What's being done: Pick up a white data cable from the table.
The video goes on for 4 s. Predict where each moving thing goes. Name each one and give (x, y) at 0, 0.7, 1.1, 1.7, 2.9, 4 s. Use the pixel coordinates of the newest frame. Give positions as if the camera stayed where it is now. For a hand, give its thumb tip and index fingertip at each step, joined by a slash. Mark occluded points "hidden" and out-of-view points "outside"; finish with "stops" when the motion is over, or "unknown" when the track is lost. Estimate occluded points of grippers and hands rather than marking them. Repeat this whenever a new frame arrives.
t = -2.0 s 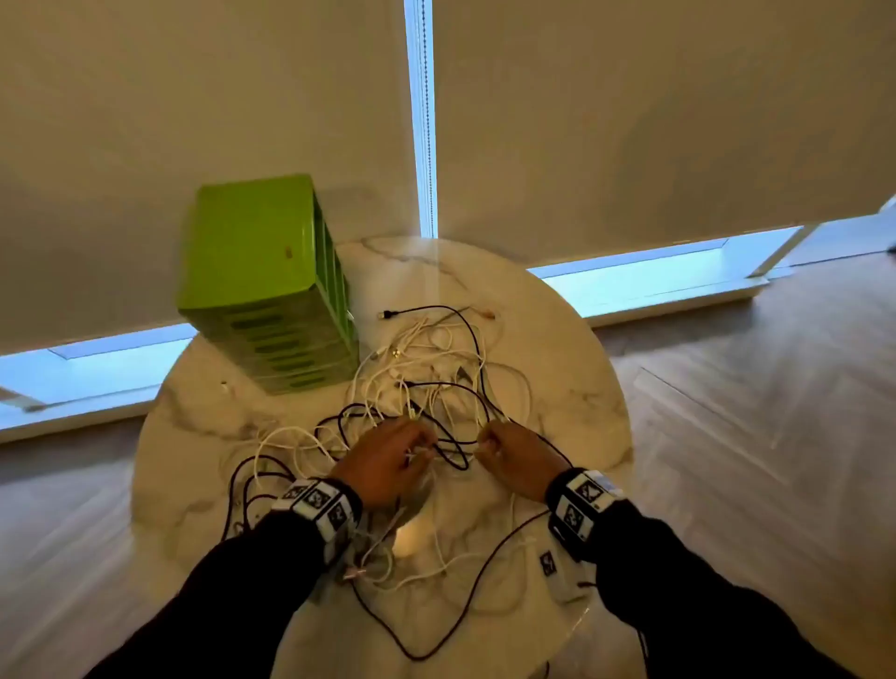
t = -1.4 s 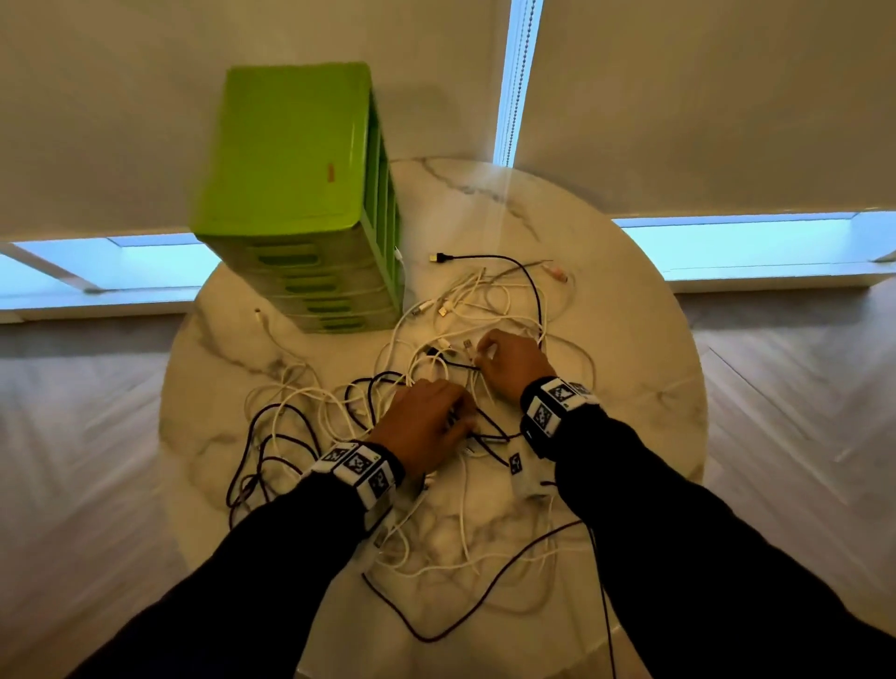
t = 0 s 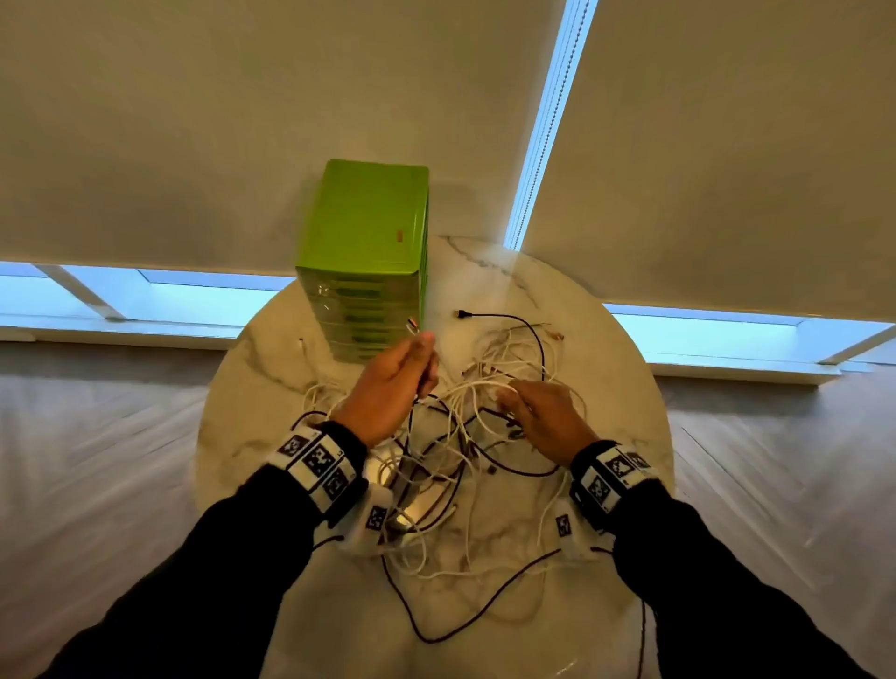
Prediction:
white data cable: (469, 385) (444, 395) (473, 359) (448, 386) (647, 493) (606, 558)
left hand: (427, 335)/(435, 377) (369, 307)/(390, 347) (426, 363)/(446, 387) (399, 325)/(422, 357) (677, 409)/(672, 439) (635, 431)/(644, 469)
right hand: (502, 387)/(503, 413) (483, 448)/(498, 470) (496, 388)/(504, 413) (487, 417)/(494, 442) (673, 564)/(668, 516) (610, 577)/(635, 500)

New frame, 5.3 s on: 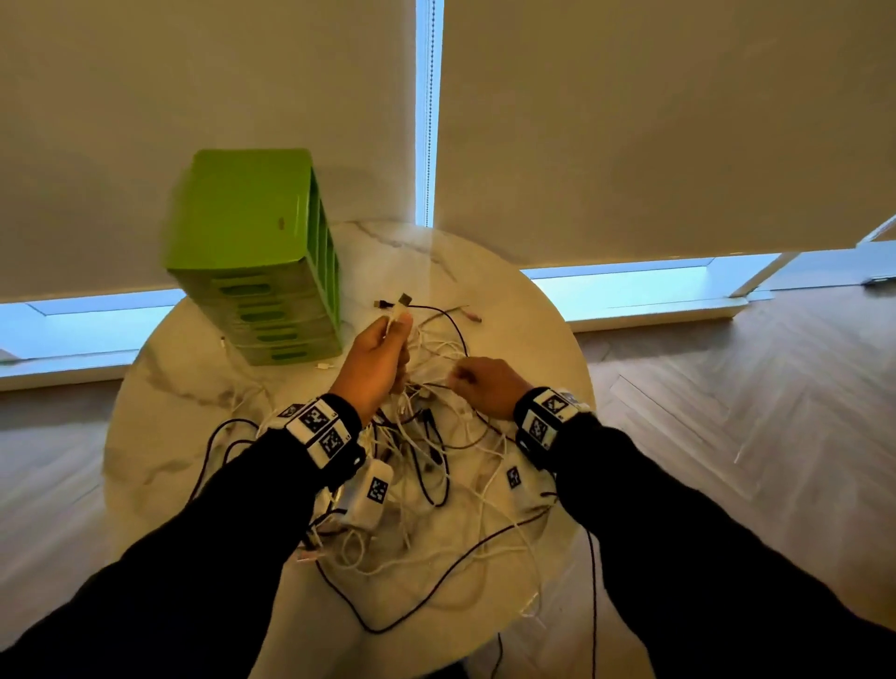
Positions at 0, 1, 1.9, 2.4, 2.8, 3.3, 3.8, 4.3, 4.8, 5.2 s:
white data cable: (455, 469) (433, 447) (395, 487) (382, 558) (332, 494) (391, 512) (324, 474) (381, 544) (375, 519) (443, 519)
pale pink data cable: (451, 319) (392, 347) (375, 413) (371, 430) (356, 408) (346, 400) (331, 385) (350, 380) (370, 359) (491, 387)
left hand: (406, 315)/(396, 344) (351, 322)/(383, 338) (348, 396)/(388, 395) (347, 394)/(377, 422) (257, 319)/(245, 345) (317, 352)/(374, 387) (160, 274)/(193, 315) (333, 344)/(364, 371) (270, 301)/(295, 295) (459, 326)/(463, 355)
right hand: (450, 380)/(457, 388) (410, 358)/(399, 362) (394, 438)/(380, 435) (389, 445)/(374, 462) (438, 427)/(444, 458) (356, 383)/(354, 395) (422, 425)/(434, 440) (350, 391)/(361, 418) (449, 376)/(447, 389) (519, 382)/(504, 372)

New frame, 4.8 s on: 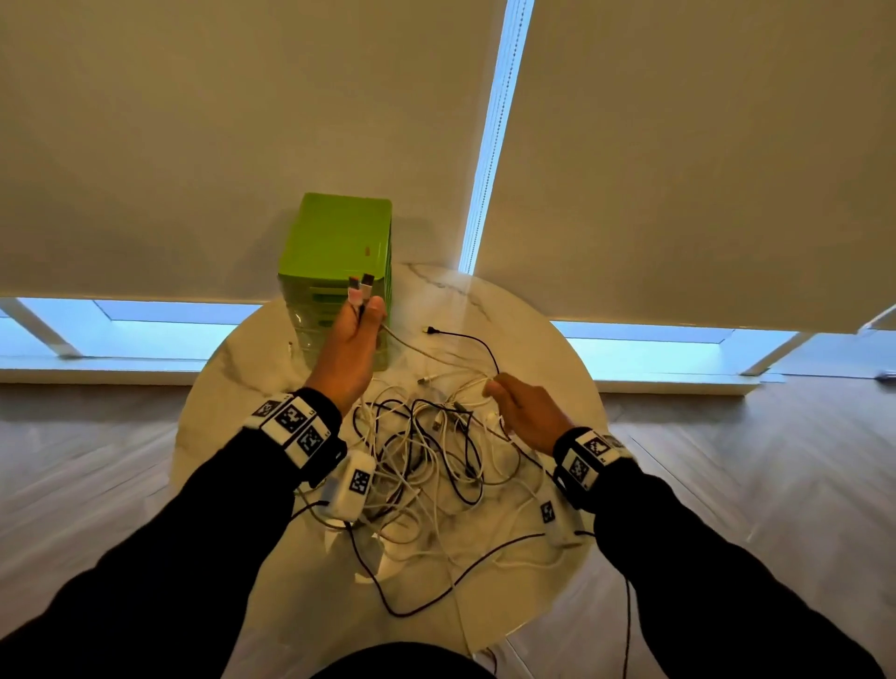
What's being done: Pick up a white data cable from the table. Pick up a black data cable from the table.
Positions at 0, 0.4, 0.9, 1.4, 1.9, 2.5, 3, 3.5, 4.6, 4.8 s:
white data cable: (427, 483) (488, 480) (548, 548) (554, 528) (550, 503) (526, 461) (474, 384) (467, 461) (474, 478) (468, 496)
pale pink data cable: (434, 357) (532, 384) (596, 490) (626, 508) (576, 421) (526, 450) (472, 380) (450, 444) (463, 468) (455, 480)
black data cable: (490, 353) (490, 353) (490, 353) (490, 353) (490, 353) (490, 353) (490, 353) (490, 353) (463, 359) (463, 375)
left hand: (375, 298)/(388, 299) (514, 329)/(515, 351) (621, 432)/(619, 449) (571, 386)/(579, 412) (550, 360)/(565, 384) (551, 355)/(533, 366) (426, 278)/(423, 294) (432, 340)/(430, 352) (442, 386)/(446, 382) (436, 395)/(438, 393)
right hand: (492, 382)/(487, 395) (553, 385)/(541, 377) (571, 514)/(573, 478) (619, 578)/(636, 553) (578, 441)/(577, 456) (490, 468)/(490, 440) (503, 404)/(503, 437) (479, 394)/(486, 404) (456, 374)/(470, 350) (457, 381)/(469, 380)

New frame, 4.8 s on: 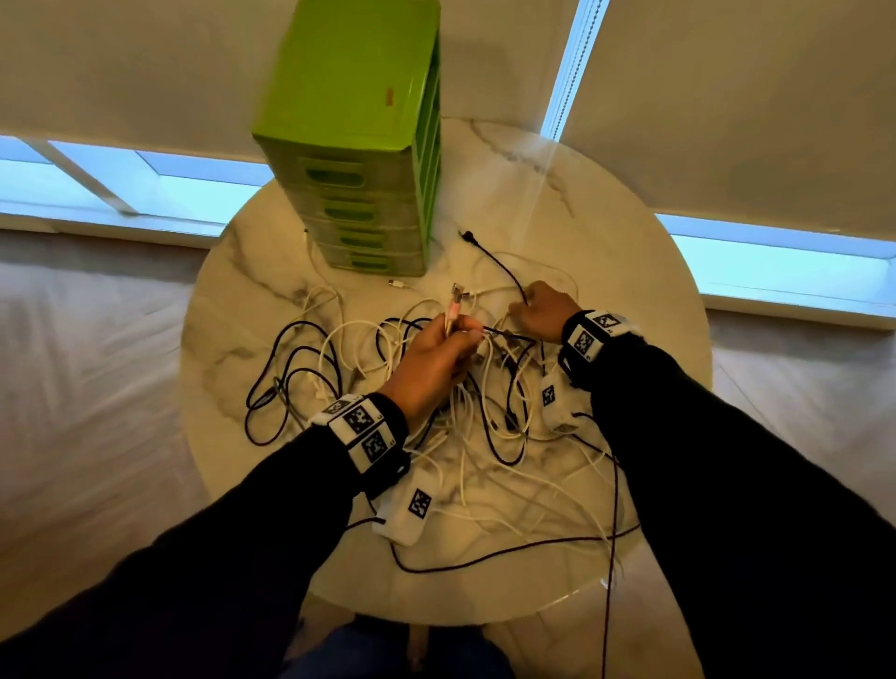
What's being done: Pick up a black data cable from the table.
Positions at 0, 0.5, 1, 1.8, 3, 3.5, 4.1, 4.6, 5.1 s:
white data cable: (497, 479) (490, 427) (474, 436) (441, 462) (439, 506) (453, 526) (495, 534) (570, 587) (580, 594)
pale pink data cable: (483, 455) (482, 416) (475, 422) (442, 452) (491, 540) (476, 556) (520, 571) (571, 623) (588, 629)
left hand: (474, 335)/(476, 333) (443, 281)/(486, 293) (461, 290)/(500, 320) (375, 251)/(380, 320) (236, 127)/(280, 184) (447, 273)/(472, 321) (508, 250)/(514, 282) (736, 391)/(738, 424) (680, 417)/(703, 456)
right hand: (511, 302)/(529, 299) (524, 287)/(517, 307) (491, 367)/(475, 380) (494, 413)/(503, 453) (542, 412)/(551, 453) (452, 337)/(452, 370) (603, 375)/(594, 338) (795, 489)/(777, 532) (610, 551)/(609, 493)

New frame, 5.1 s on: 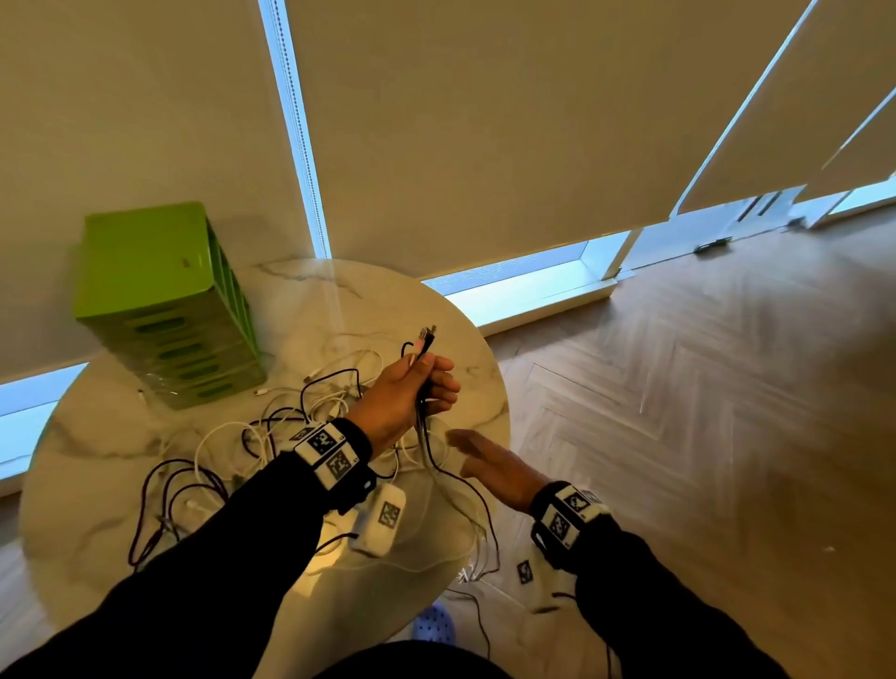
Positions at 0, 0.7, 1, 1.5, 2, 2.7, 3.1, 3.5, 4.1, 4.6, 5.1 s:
white data cable: (437, 483) (414, 486) (409, 480) (372, 412) (330, 475) (355, 514) (367, 516) (356, 524) (353, 533) (333, 521) (267, 548)
pale pink data cable: (451, 500) (429, 495) (419, 485) (371, 409) (340, 476) (369, 520) (378, 517) (372, 524) (364, 528) (348, 534) (280, 557)
black data cable: (462, 480) (451, 471) (387, 443) (372, 402) (329, 441) (372, 488) (392, 487) (384, 502) (368, 502) (360, 508) (281, 549)
black data cable: (322, 381) (322, 381) (322, 381) (322, 381) (322, 381) (324, 372) (327, 398) (332, 387) (288, 436) (287, 437) (251, 409)
left hand: (429, 353)/(451, 367) (364, 338)/(383, 362) (370, 334)/(378, 362) (290, 321)/(287, 334) (291, 360)/(279, 367) (269, 369)/(277, 377) (294, 362)/(311, 367) (273, 378)/(312, 391) (283, 396)/(290, 405) (228, 351)/(223, 389) (181, 375)/(186, 405)
right hand: (460, 468)/(447, 438) (502, 488)/(517, 473) (360, 479)/(367, 461) (414, 446)/(431, 436) (337, 459)/(351, 474) (328, 344)/(322, 337) (334, 414)/(330, 393) (336, 377)/(343, 390) (302, 433)/(302, 433) (309, 426)/(326, 463) (289, 406)/(310, 428)

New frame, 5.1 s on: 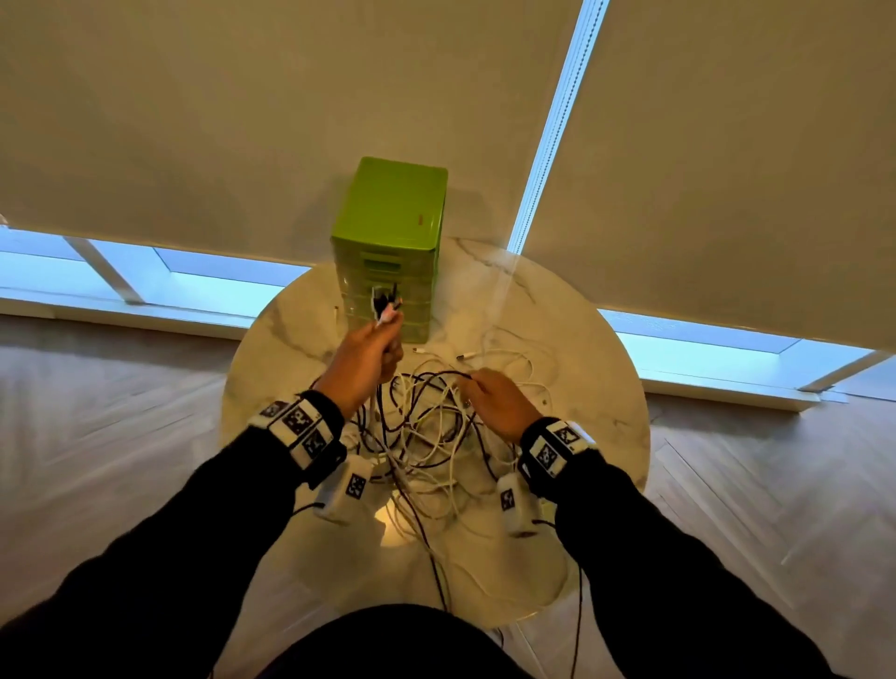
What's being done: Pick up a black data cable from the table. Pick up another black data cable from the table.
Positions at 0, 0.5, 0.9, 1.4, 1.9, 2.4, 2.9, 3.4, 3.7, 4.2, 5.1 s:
white data cable: (399, 497) (433, 482) (412, 466) (421, 494) (400, 474) (427, 513) (553, 520) (591, 567) (610, 576) (576, 522) (598, 538)
pale pink data cable: (406, 511) (433, 524) (419, 487) (409, 529) (406, 489) (422, 550) (550, 527) (591, 578) (610, 586) (581, 538) (607, 540)
black data cable: (409, 504) (450, 496) (426, 480) (419, 494) (413, 490) (445, 501) (567, 557) (601, 592) (622, 585) (603, 544) (618, 538)
black data cable: (441, 374) (442, 356) (421, 375) (439, 338) (437, 376) (528, 349) (704, 493) (715, 591) (667, 587) (672, 539) (704, 483)
left hand: (394, 316)/(389, 344) (431, 320)/(446, 338) (364, 273)/(368, 293) (429, 320)/(445, 346) (375, 280)/(372, 257) (463, 342)/(464, 324) (640, 418)/(633, 414) (697, 479)/(696, 460) (707, 490)/(706, 459) (630, 404)/(624, 388) (664, 406)/(667, 436)
right hand: (455, 380)/(461, 407) (433, 356)/(433, 381) (461, 422)/(463, 454) (447, 334)/(446, 362) (483, 451)/(498, 483) (531, 370)/(522, 369) (673, 535)/(699, 495) (709, 656)/(722, 645) (646, 628)/(678, 519) (696, 541)/(711, 577) (746, 558)/(751, 540)

